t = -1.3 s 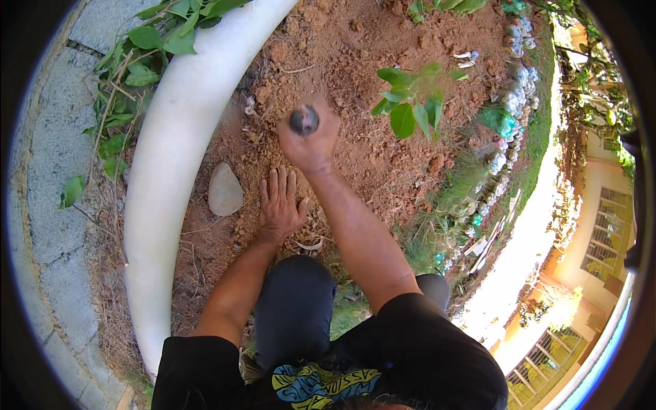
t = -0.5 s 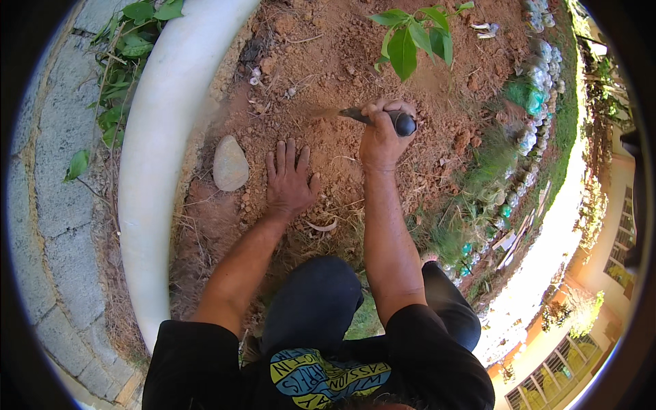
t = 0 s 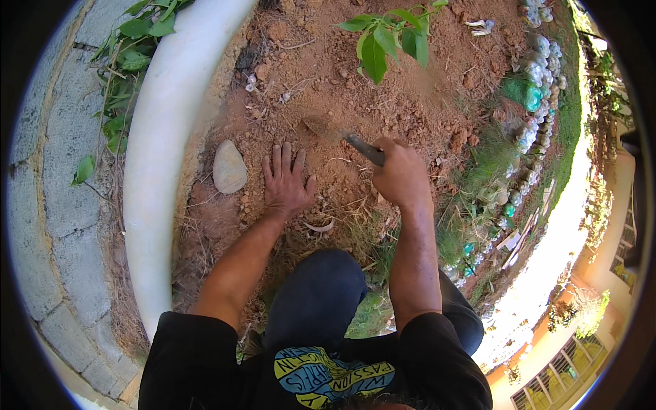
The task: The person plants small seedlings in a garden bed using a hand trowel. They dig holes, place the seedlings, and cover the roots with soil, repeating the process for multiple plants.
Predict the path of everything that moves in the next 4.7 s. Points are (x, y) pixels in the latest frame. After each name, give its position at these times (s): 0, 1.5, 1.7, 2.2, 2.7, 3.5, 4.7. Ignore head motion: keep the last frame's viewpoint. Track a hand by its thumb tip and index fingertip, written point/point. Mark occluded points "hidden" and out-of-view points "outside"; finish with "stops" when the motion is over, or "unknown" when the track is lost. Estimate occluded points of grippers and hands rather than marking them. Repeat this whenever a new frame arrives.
hand trowel with dark handle: (348, 138) (347, 205) (343, 203) (340, 198) (330, 192) (330, 207) (341, 196)
left hand: (311, 179)/(298, 149) (304, 183)/(293, 154) (305, 182)/(295, 152) (321, 187)/(319, 172) (327, 181)/(318, 191) (321, 200)/(318, 215) (341, 189)/(328, 188)
right hand: (380, 165)/(379, 150) (345, 211)/(339, 220) (343, 218)/(341, 215) (333, 215)/(345, 200) (322, 209)/(338, 193) (325, 233)/(336, 214) (329, 212)/(339, 195)

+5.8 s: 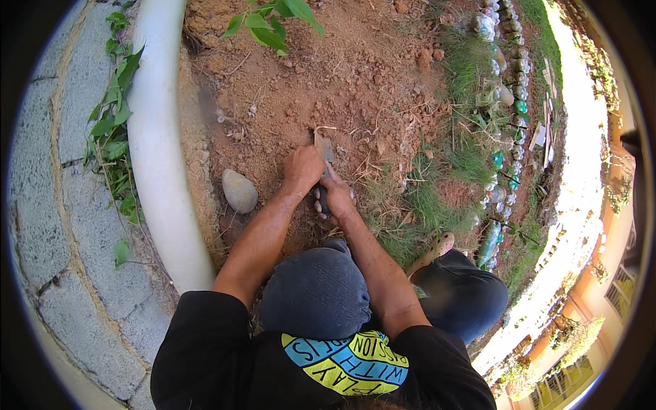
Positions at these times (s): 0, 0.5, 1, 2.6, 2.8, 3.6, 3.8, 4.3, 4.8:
hand trowel with dark handle: (326, 169) (337, 170) (336, 169) (345, 177) (335, 163) (360, 175) (338, 176) (330, 181) (320, 166)
left hand: (318, 154)/(312, 160) (332, 161)/(322, 171) (328, 158)/(323, 171) (303, 143)/(293, 121) (298, 137)/(291, 116) (298, 146)/(299, 129) (292, 146)/(294, 127) (289, 142)/(289, 123) (286, 139)/(286, 119)
right hand: (321, 178)/(326, 161) (337, 190)/(340, 169) (331, 183)/(342, 165) (349, 195)/(355, 172) (332, 179)/(338, 161) (369, 200)/(374, 174) (346, 198)/(347, 182) (325, 192)/(331, 178) (322, 172)/(317, 165)

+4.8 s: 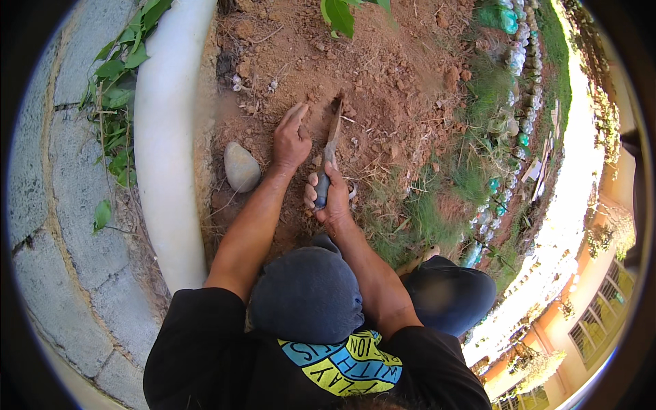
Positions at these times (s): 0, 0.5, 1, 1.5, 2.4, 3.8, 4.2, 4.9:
hand trowel with dark handle: (329, 157) (383, 124) (288, 65) (267, 60) (319, 63) (322, 108) (335, 93) (309, 116)
left hand: (299, 122)/(305, 102) (294, 138)/(296, 121) (302, 153)/(299, 134) (307, 158)/(302, 135) (301, 155)/(300, 135) stops
right hand: (330, 164)/(326, 155) (406, 133)/(421, 113) (299, 53)/(315, 34) (251, 59)/(250, 53) (319, 59)/(322, 47) (308, 99)/(312, 95) (339, 98)/(351, 82) (291, 127)/(292, 118)

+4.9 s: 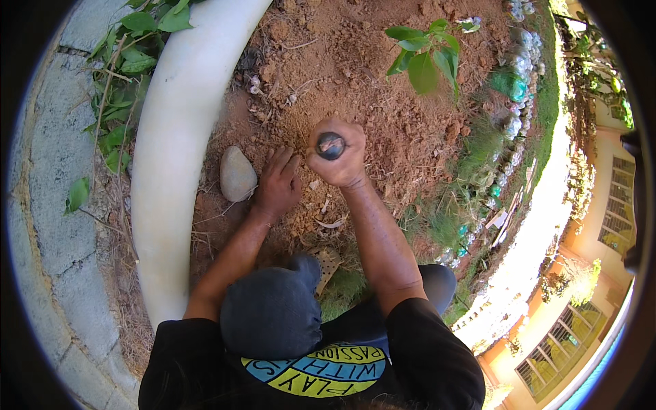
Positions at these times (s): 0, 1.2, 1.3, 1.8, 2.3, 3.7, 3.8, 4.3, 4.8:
hand trowel with dark handle: (330, 145) (384, 181) (411, 182) (306, 193) (328, 179) (338, 194) (342, 194) (350, 208) (340, 190)
left hand: (295, 173)/(297, 154) (290, 172)/(294, 154) (290, 172)/(294, 155) (292, 175)/(294, 156) (289, 168)/(295, 152) (359, 157)/(347, 130) (361, 159)/(352, 134) (363, 137)/(352, 123) (353, 140)/(343, 131)
right hand: (309, 151)/(313, 142) (363, 197)/(372, 188) (392, 197)/(406, 185) (287, 224)/(290, 210) (305, 196)/(309, 183) (319, 215)/(326, 209) (326, 211)/(336, 206) (343, 221)/(355, 216) (333, 195)/(343, 195)

